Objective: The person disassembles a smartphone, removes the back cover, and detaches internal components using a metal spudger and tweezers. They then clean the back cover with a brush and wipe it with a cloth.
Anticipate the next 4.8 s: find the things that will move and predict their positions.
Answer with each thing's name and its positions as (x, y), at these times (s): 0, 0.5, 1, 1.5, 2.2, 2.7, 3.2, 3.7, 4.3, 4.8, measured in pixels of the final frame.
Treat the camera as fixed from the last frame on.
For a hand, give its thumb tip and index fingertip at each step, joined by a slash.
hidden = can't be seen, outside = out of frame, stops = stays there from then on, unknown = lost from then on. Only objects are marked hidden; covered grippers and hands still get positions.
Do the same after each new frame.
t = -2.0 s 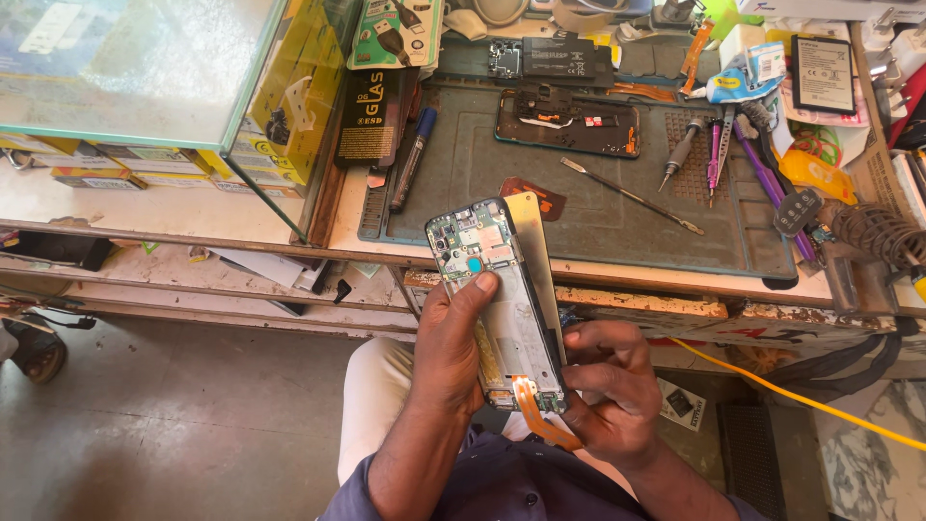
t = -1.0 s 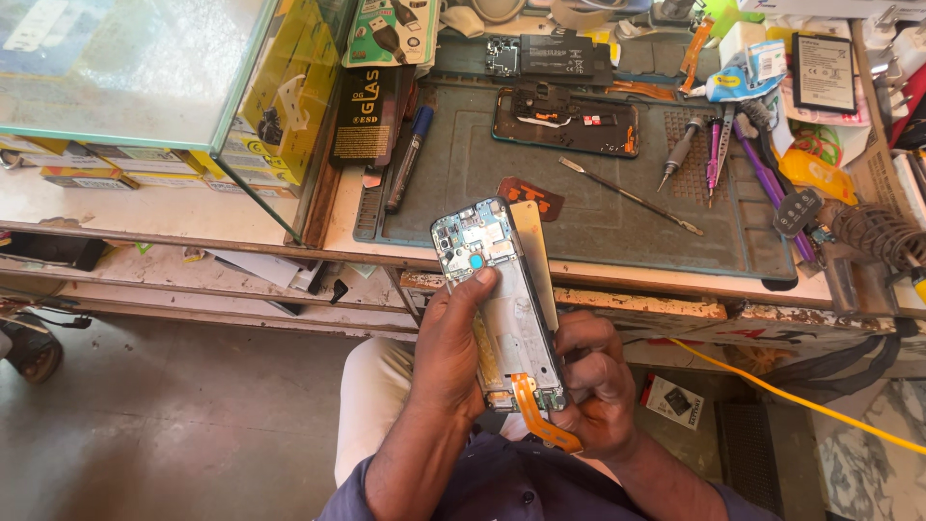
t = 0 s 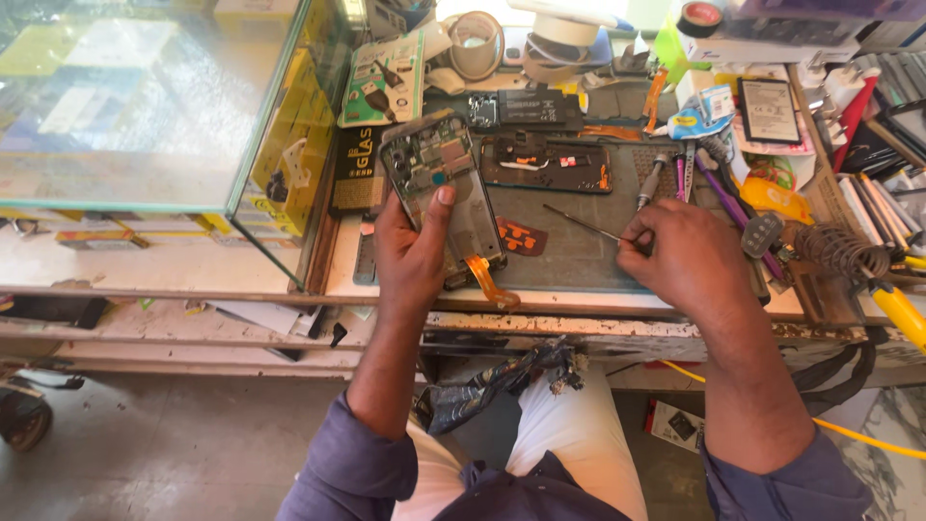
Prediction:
metal spudger: (605, 234) (601, 243) (590, 271) (588, 275) (583, 278) (579, 294) (568, 264) (575, 262) (577, 271) (576, 271)
left hand: (445, 190)/(443, 169) (464, 198)/(449, 183) (459, 189)/(450, 174) (457, 189)/(450, 176) stops
right hand: (630, 245)/(638, 239) (557, 258)/(565, 236) (538, 274)/(547, 266) (541, 279)/(553, 270) (537, 277)/(546, 272) (525, 283)/(531, 279) (527, 268)/(532, 260) (529, 267)/(535, 259) (531, 273)/(539, 268) (529, 276)/(538, 269)

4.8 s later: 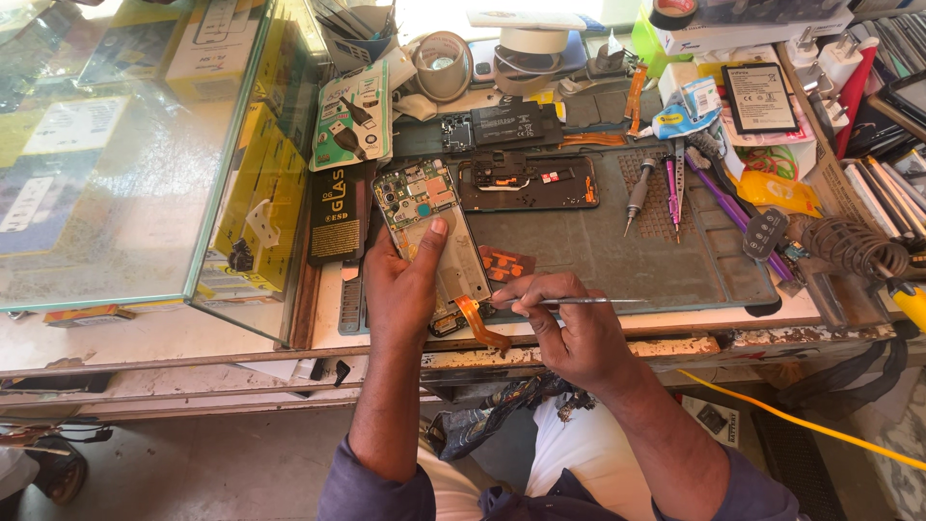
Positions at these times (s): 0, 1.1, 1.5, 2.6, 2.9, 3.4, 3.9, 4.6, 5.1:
phone chassis with circuit board: (431, 243) (433, 244) (433, 244) (429, 250) (430, 315) (420, 457) (437, 446) (435, 455) (472, 453)
silver-backed DIXMO display panel: hidden hidden hidden (462, 224) (462, 277) (530, 313) (581, 323) (572, 339) (635, 430)
metal spudger: (564, 301) (565, 298) (558, 301) (602, 256) (548, 286) hidden hidden hidden hidden
left hand: (437, 221)/(435, 210) (439, 222)/(435, 213) (438, 220)/(433, 214) (431, 229)/(440, 223) (424, 306)/(431, 272) (469, 439)/(451, 432) (462, 433)/(442, 411) outside/(456, 384) (574, 507)/(547, 445)
right hand: (520, 305)/(527, 299) (519, 301)/(525, 292) (516, 303)/(521, 295) (577, 272)/(571, 263) (523, 332)/(511, 299) (529, 366)/(529, 325) (554, 371)/(572, 337) (542, 382)/(589, 322) (592, 520)/(595, 388)

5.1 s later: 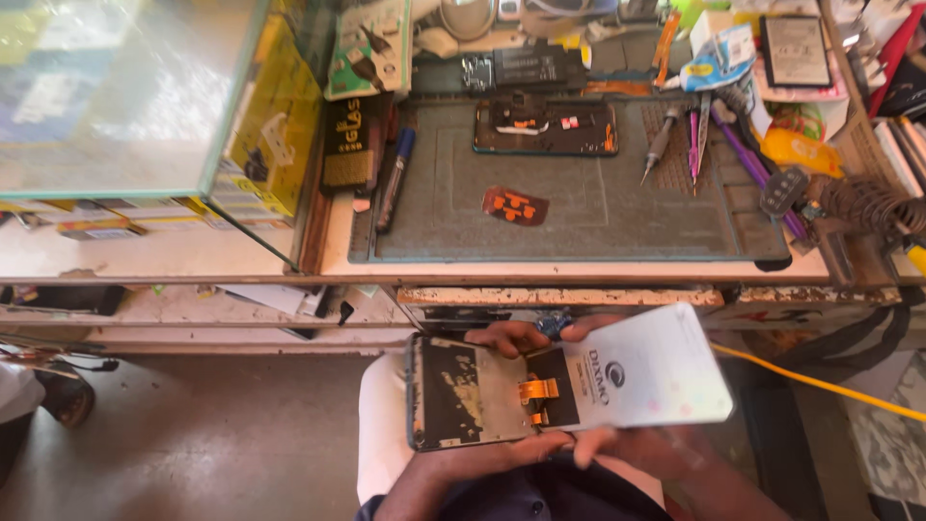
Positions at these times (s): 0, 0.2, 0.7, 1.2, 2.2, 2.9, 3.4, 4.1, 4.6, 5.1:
phone chassis with circuit board: (470, 392) (466, 402) (488, 423) (486, 425) (493, 391) (484, 378) (463, 373) (431, 370) (408, 378) (420, 366)
silver-backed DIXMO display panel: (634, 370) (633, 428) (633, 512) (618, 503) (589, 440) (616, 493) (614, 516) (647, 456) (566, 254) (558, 252)
metal spudger: hidden hidden (557, 430) hidden hidden (550, 492) (543, 520) (570, 457) (574, 223) (615, 230)
left hand: (566, 444)/(543, 391) (562, 473)/(527, 379) outside/(534, 436) outside/(533, 424) (500, 487)/(526, 453) (435, 455)/(542, 366) (441, 468)/(525, 346) (413, 465)/(491, 330) (396, 435)/(462, 340) (441, 401)/(428, 345)
right hand: (583, 450)/(597, 331) (662, 445)/(637, 368) (557, 481)/(554, 446) (626, 514)/(591, 459) (551, 486)/(536, 462) (549, 501)/(532, 474) (556, 487)/(522, 459) (577, 449)/(554, 424) (614, 223)/(589, 204) (601, 264)/(595, 200)

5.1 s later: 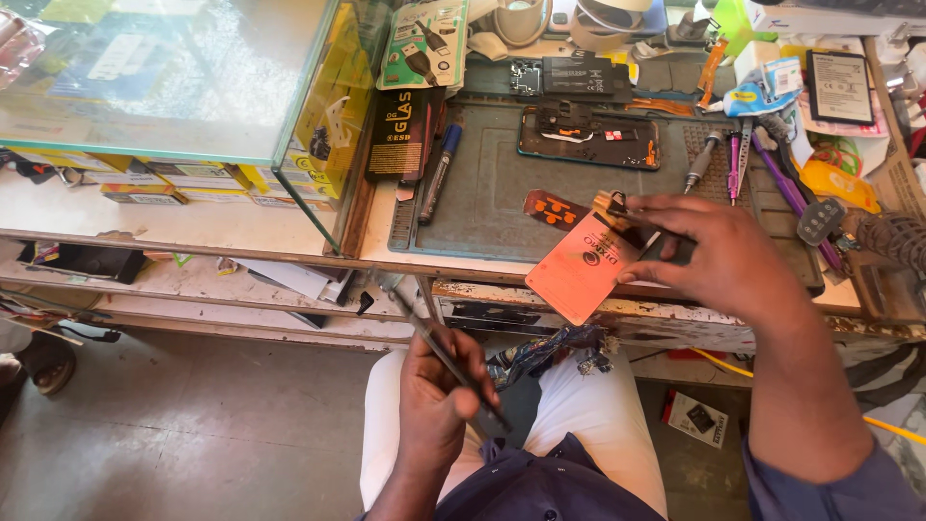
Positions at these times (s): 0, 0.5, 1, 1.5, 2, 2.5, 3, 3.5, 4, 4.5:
phone chassis with circuit board: (449, 359) (468, 299) (478, 303) (467, 300) (459, 304) (455, 309) (454, 314) (449, 319) (437, 329) (425, 349)
silver-backed DIXMO display panel: (590, 260) (593, 257) (593, 257) (593, 257) (593, 257) (593, 257) (593, 257) (589, 258) (569, 184) (220, 67)
metal spudger: (651, 243) (589, 397) (571, 416) (718, 229) (728, 225) (716, 225) (683, 210) (628, 245) (461, 166) (216, 49)
left hand: (471, 394)/(456, 340) (494, 334)/(470, 300) (504, 341)/(476, 305) (488, 333)/(463, 297) (479, 332)/(455, 297) (472, 336)/(445, 299) (473, 342)/(448, 305) (465, 346)/(443, 312) (453, 351)/(427, 314) (439, 368)/(414, 331)
right hand: (634, 276)/(634, 213) (547, 377)/(554, 358) (562, 375)/(568, 365) (694, 235)/(696, 221) (710, 225)/(704, 207) (702, 228)/(702, 206) (668, 219)/(678, 210) (612, 298)/(615, 236) (608, 205)/(604, 175) (268, 71)/(274, 49)

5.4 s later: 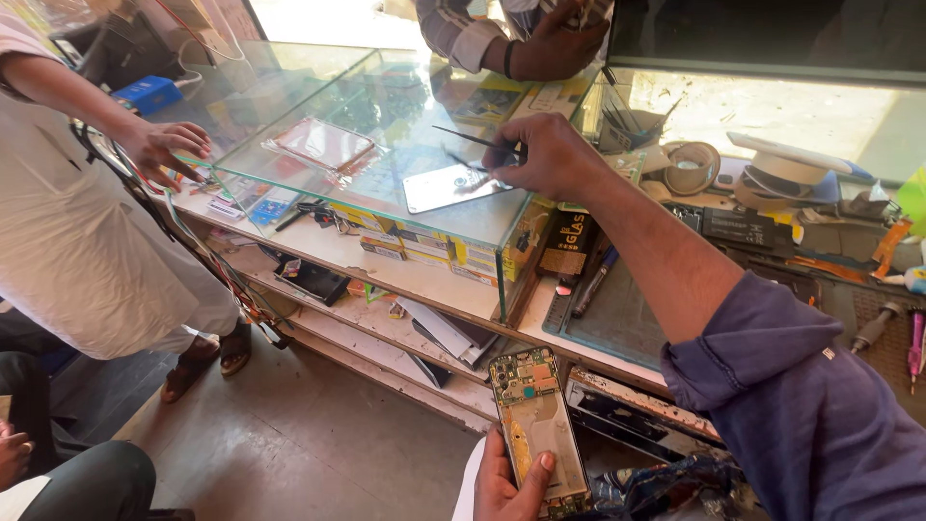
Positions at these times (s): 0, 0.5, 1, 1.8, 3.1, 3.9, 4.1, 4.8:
phone chassis with circuit board: (538, 431) (541, 431) (557, 414) (596, 444) (579, 454) (578, 462) (591, 473) (572, 483)
silver-backed DIXMO display panel: (460, 184) (478, 174) stops
metal spudger: (475, 139) (497, 141) (831, 361) (854, 388) (898, 361) stops
dark film with orange patches: (700, 335) (700, 335) (700, 335) (700, 335) (695, 326) outside outside outside
left hand: (548, 452)/(527, 409) (550, 453)/(529, 411) (569, 443)/(553, 403) (586, 462)/(591, 430) (568, 470)/(571, 433) (573, 484)/(569, 444) (586, 495)/(576, 445) (567, 497)/(570, 447)
right hand: (498, 176)/(494, 163) (499, 168)/(494, 155) (762, 353)/(735, 355) (855, 404)/(857, 380) (678, 332)/(688, 315) (911, 442)/outside outside outside

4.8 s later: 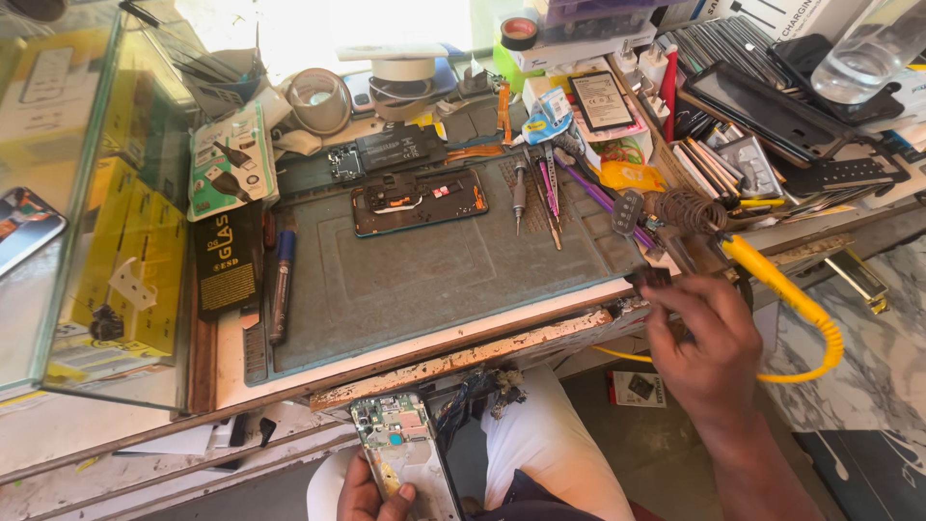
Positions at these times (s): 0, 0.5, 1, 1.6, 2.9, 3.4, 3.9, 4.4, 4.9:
phone chassis with circuit board: (405, 463) (407, 466) (412, 472) (380, 490) outside outside (427, 517) outside outside
dark film with orange patches: (648, 276) (630, 289) hidden hidden hidden hidden hidden hidden hidden
metal tweezers: (551, 174) (551, 174) (551, 174) hidden (490, 374) (474, 419) (484, 416) (479, 429) (467, 439)
left hand: (407, 482)/(387, 432) (406, 486)/(390, 435) (398, 499)/(398, 439) outside/(384, 426) (346, 482)/(408, 417) (372, 464)/(467, 456) (372, 456)/(429, 399) (382, 462)/(447, 414) (399, 455)/(484, 470)
right hand: (661, 305)/(655, 288) (642, 311)/(635, 296) (611, 269)/(606, 253) (547, 189)/(555, 174) (471, 395)/(464, 376) (438, 432)/(432, 412) (445, 429)/(441, 409) (440, 439)/(434, 421) (429, 455)/(425, 433)

